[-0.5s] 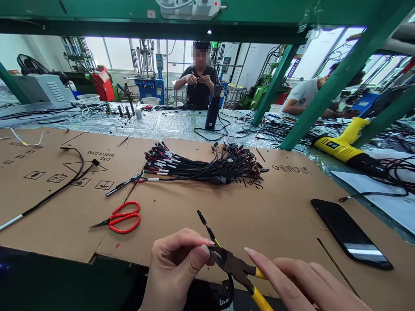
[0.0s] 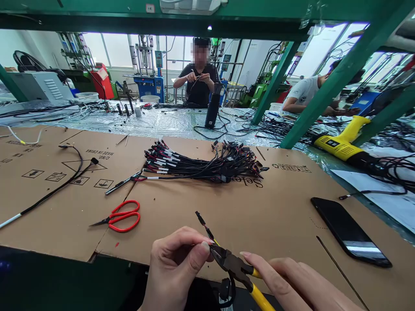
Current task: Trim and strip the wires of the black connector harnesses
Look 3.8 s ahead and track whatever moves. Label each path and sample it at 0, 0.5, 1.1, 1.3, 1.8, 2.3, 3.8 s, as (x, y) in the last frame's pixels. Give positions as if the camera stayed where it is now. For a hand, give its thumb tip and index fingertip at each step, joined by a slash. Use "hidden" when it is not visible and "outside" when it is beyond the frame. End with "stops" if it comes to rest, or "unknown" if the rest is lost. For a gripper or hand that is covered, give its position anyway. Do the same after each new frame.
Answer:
black connector wire harness: (216, 245) (217, 247) (229, 263) (231, 260) (233, 260) (226, 255) (211, 279)
left hand: (207, 242)/(214, 245) (203, 230)/(207, 233) (219, 250)/(227, 260) (223, 257)/(231, 266) (223, 264)/(233, 264) (213, 260)/(222, 267) (191, 290)/(199, 296)

